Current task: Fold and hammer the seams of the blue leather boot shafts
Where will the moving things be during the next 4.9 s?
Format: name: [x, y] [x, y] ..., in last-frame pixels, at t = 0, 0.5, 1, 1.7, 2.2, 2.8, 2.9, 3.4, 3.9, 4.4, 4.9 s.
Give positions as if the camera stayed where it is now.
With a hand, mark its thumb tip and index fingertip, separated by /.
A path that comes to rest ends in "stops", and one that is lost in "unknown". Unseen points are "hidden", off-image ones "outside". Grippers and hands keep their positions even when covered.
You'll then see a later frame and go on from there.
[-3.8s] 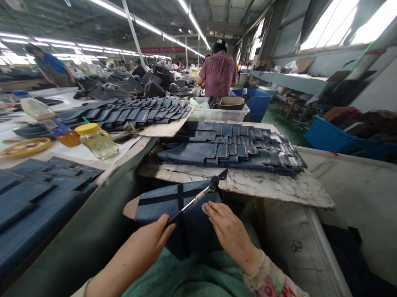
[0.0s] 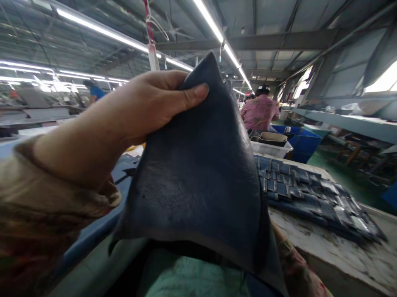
blue leather boot shaft: hidden [211, 151] [203, 182] [220, 233] [224, 239] [216, 233] [217, 234] [217, 233] [216, 233] [216, 230] [216, 228]

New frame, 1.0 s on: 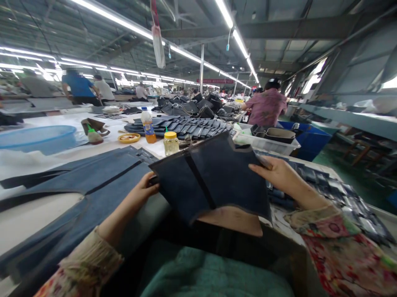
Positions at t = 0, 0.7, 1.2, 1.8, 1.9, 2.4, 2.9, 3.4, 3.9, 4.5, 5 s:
blue leather boot shaft: [208, 177] [224, 228] [228, 233] [222, 228] [222, 228] [222, 228] [221, 228] [221, 225] [222, 222] [219, 227] [219, 229]
left hand: [162, 183]/[161, 174] [186, 203]/[182, 188] [227, 215]/[229, 203] [241, 220]/[245, 210] [240, 218]/[244, 210] [239, 219]/[246, 212] [245, 215]/[246, 215] [256, 223]/[258, 216] [235, 217]/[241, 212] [214, 220]/[218, 208] [213, 219]/[215, 207]
right hand: [250, 168]/[250, 166] [265, 210]/[268, 216] [266, 238]/[257, 225] [267, 243]/[258, 227] [267, 242]/[259, 227] [267, 243]/[259, 227] [267, 243]/[259, 227] [267, 219]/[261, 209] [250, 217]/[243, 209] [228, 214]/[222, 205] [228, 213]/[222, 207]

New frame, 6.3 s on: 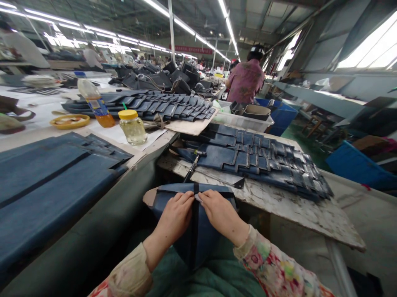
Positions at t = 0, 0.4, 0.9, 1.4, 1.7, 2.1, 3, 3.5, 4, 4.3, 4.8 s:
small hammer with metal shaft: [192, 168] [192, 168] [192, 168] [192, 168] [192, 168] [192, 168] [177, 167] [162, 166] [151, 205] [172, 199] [178, 208]
blue leather boot shaft: [195, 220] [196, 216] [198, 221] [192, 222] [187, 221] [184, 219] [197, 210] [198, 216] stops
left hand: [189, 205]/[196, 198] [191, 205]/[197, 198] [190, 204]/[194, 195] [182, 206]/[187, 194] [167, 205]/[171, 194] [152, 204]/[154, 193] unknown
right hand: [203, 202]/[197, 196] [203, 197]/[195, 189] [220, 202]/[213, 193] [194, 200]/[186, 193] [178, 199]/[171, 192] [160, 199]/[152, 194] [217, 216]/[206, 204] [217, 216]/[207, 204] [219, 219]/[210, 207] [222, 221]/[213, 208] [223, 223]/[213, 209]

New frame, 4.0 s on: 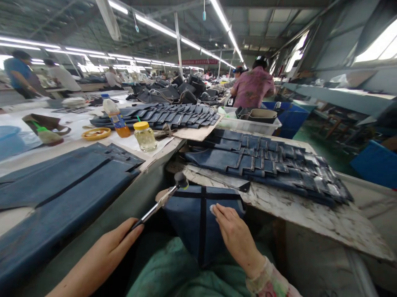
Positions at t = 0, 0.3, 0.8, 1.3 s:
small hammer with metal shaft: [159, 204] [177, 199] [183, 208] [209, 201]
left hand: [143, 229]/[143, 233] [163, 222]/[163, 228] [166, 221]/[166, 226] [194, 214]/[190, 221]
right hand: [220, 220]/[211, 208] [223, 222]/[215, 209] [224, 223]/[215, 210] [230, 222]/[220, 209]

